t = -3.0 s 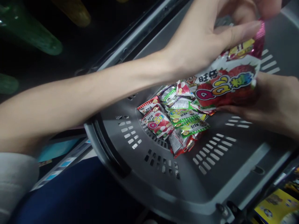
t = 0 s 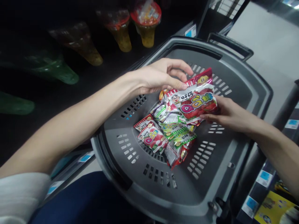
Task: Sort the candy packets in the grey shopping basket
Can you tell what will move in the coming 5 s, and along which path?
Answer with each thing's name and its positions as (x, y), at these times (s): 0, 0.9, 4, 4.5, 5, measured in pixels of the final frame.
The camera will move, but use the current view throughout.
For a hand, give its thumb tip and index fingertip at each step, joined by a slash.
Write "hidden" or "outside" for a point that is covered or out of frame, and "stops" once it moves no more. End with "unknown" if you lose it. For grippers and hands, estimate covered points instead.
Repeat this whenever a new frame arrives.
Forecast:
left hand: (186, 91)/(191, 76) (187, 100)/(188, 86) unknown

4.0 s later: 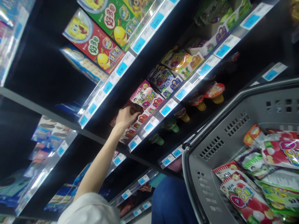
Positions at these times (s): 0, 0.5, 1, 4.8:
left hand: (137, 114)/(137, 110) (130, 108)/(123, 98) (289, 211)/outside (250, 184)/(269, 192)

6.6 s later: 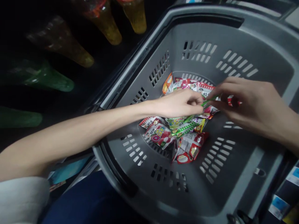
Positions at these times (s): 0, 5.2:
left hand: (200, 110)/(197, 113) (203, 116)/(197, 114)

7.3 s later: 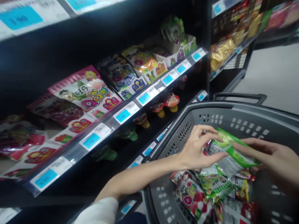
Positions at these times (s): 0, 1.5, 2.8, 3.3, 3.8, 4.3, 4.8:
green QQ candy packet: (230, 154) (216, 137) (196, 5) (186, 24) (180, 35) (172, 37) (172, 37)
green QQ candy packet: (216, 185) (216, 185) (216, 185) (216, 185) (216, 185) (216, 185) (211, 180)
left hand: (231, 159)/(223, 142) (211, 142)/(217, 133) (200, 7)/(199, 1) unknown
right hand: (233, 150)/(233, 144) (220, 150)/(222, 152) (291, 175)/(281, 159) (287, 173)/(277, 163) (288, 174)/(278, 166) (283, 172)/(278, 163) (285, 173)/(280, 165)

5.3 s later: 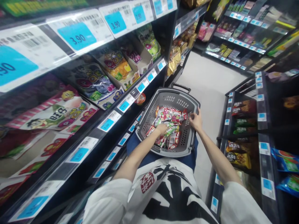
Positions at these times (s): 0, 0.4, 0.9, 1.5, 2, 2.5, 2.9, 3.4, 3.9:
green QQ candy packet: (168, 129) (167, 129) (167, 117) (165, 116) (166, 114) (169, 114) (163, 114) stops
left hand: (166, 134)/(167, 130) (165, 135)/(166, 135) (164, 112)/(164, 115) (165, 111)/(162, 110) (164, 110)/(162, 110) (166, 111)/(169, 111) (162, 108)/(168, 110) (158, 107)/(165, 109) (160, 107)/(166, 109)
right hand: (191, 118)/(190, 116) (190, 119)/(189, 116) (170, 120)/(172, 115) (163, 125)/(165, 122) (167, 122)/(168, 121) (170, 122)/(170, 119) (168, 123)/(166, 122) (167, 120)/(167, 122) (165, 123)/(166, 121)

